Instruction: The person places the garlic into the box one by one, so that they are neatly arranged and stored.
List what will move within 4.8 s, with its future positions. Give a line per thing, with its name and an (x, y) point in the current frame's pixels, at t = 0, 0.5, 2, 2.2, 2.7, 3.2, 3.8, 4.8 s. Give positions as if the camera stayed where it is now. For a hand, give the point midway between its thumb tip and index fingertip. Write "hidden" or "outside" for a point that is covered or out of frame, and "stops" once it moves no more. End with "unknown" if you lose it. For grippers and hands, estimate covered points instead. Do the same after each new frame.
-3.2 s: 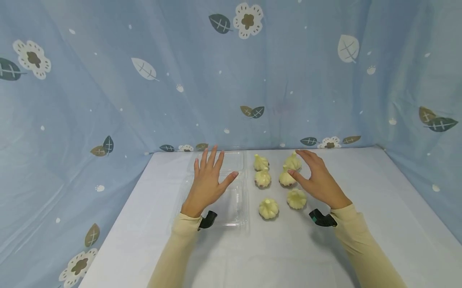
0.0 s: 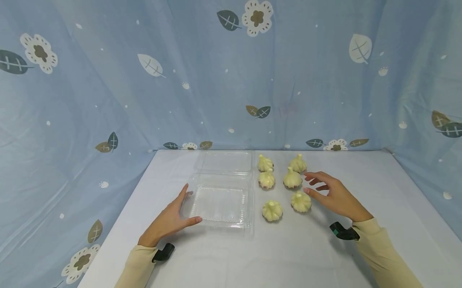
pale yellow garlic bulb: (301, 202) (301, 202) (302, 202) (302, 202) (302, 201) (302, 201) (302, 196) (296, 189)
right hand: (303, 183) (305, 191) (301, 199) (302, 199) (301, 198) (302, 198) (303, 192) (299, 185)

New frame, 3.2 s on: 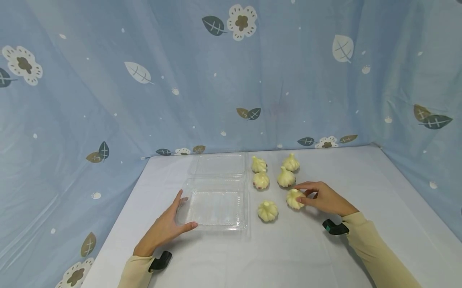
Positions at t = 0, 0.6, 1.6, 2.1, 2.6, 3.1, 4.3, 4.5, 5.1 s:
pale yellow garlic bulb: (295, 199) (294, 194) (288, 188) (281, 182) (269, 177) (254, 173) (222, 175) (219, 175) (208, 176)
right hand: (295, 196) (295, 191) (291, 184) (282, 177) (271, 173) (256, 170) (220, 172) (218, 172) (206, 173)

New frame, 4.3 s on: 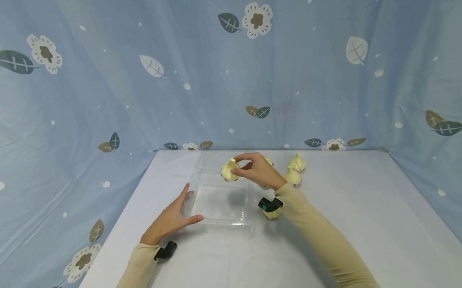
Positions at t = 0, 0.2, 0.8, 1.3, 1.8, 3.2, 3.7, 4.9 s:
pale yellow garlic bulb: (231, 170) (228, 170) (217, 171) (210, 174) (206, 179) (201, 188) (201, 191) (203, 192)
right hand: (229, 168) (226, 168) (215, 169) (208, 171) (203, 176) (197, 187) (197, 189) (198, 183)

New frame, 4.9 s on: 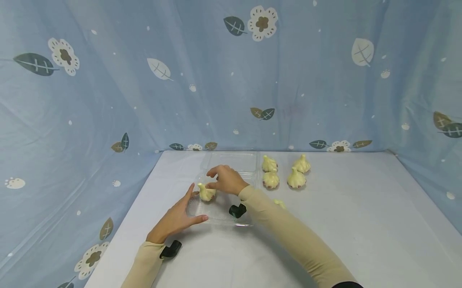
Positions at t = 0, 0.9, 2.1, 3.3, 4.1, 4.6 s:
right hand: (203, 183) (222, 165) (286, 155) (304, 165) (300, 174) (298, 176)

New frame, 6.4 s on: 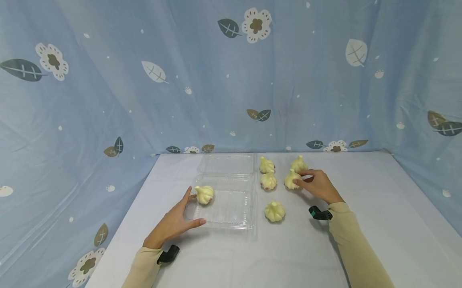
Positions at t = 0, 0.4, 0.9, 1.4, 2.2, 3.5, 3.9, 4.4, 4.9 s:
pale yellow garlic bulb: (292, 180) (293, 179) (292, 177) (289, 175) (285, 174) (259, 176) (249, 177) (238, 179) (230, 182)
right hand: (295, 178) (295, 177) (294, 176) (292, 174) (288, 172) (260, 175) (251, 177) (239, 179) (230, 181)

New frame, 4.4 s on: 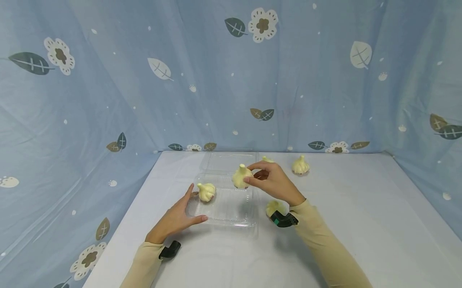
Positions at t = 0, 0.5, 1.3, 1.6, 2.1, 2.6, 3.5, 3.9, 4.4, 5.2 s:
pale yellow garlic bulb: (242, 178) (234, 180) (225, 183) (223, 184) (218, 187) (213, 191) (208, 198) (207, 202) (206, 204) (205, 207)
right hand: (243, 177) (234, 180) (225, 183) (222, 184) (217, 185) (212, 189) (207, 197) (206, 201) (206, 204) (204, 208)

